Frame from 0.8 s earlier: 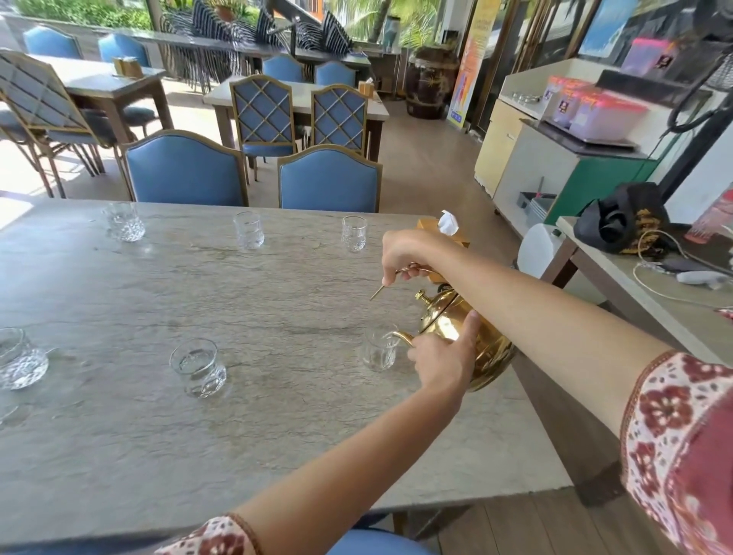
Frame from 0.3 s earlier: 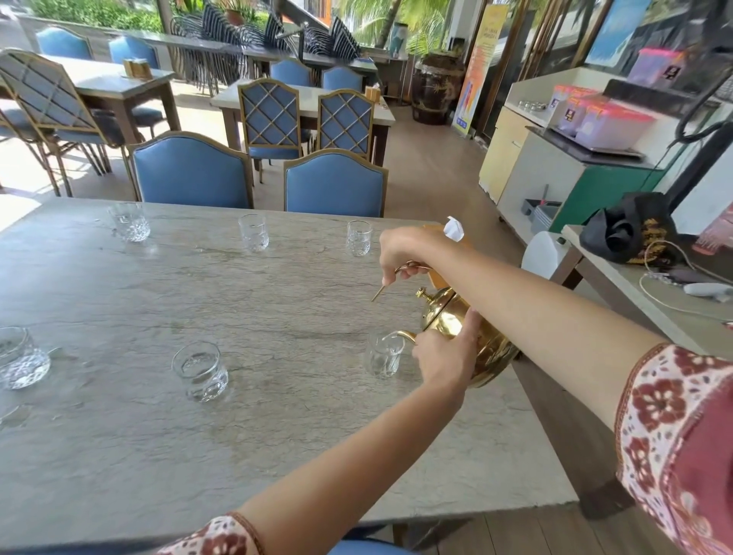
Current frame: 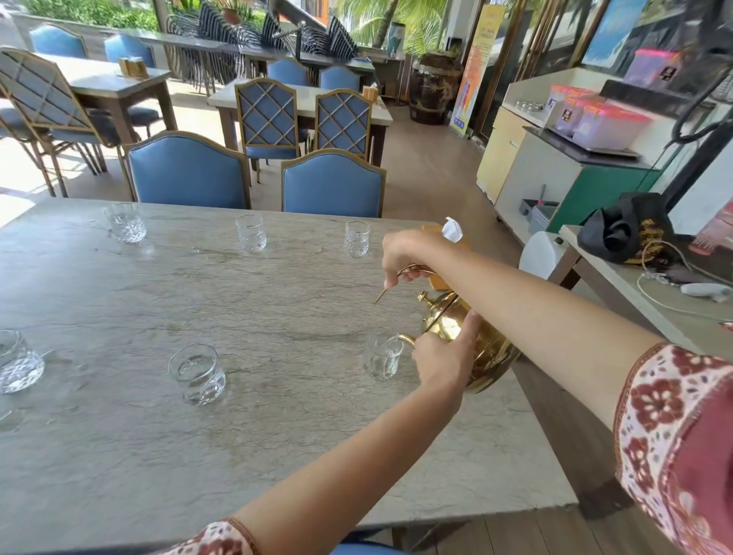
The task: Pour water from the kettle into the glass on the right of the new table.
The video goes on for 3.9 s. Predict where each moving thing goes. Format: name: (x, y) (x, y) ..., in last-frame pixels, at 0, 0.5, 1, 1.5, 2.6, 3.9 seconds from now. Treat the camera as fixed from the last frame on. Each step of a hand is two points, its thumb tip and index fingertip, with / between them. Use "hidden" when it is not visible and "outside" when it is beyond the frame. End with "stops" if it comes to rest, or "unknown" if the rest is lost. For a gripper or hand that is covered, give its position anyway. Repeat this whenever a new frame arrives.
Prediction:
gold metal kettle: (472, 341) (469, 342) (466, 343) (459, 340) (430, 323) (215, 296)
left hand: (475, 306)/(456, 345) (469, 308)/(454, 347) (466, 309)/(456, 348) (458, 309)/(447, 344) (436, 334)/(394, 313) (202, 316)/(206, 274)
right hand: (393, 285)/(404, 283) (388, 288)/(399, 285) (387, 290)/(398, 287) (380, 291)/(391, 286) (402, 225)/(407, 220) (204, 243)/(214, 240)

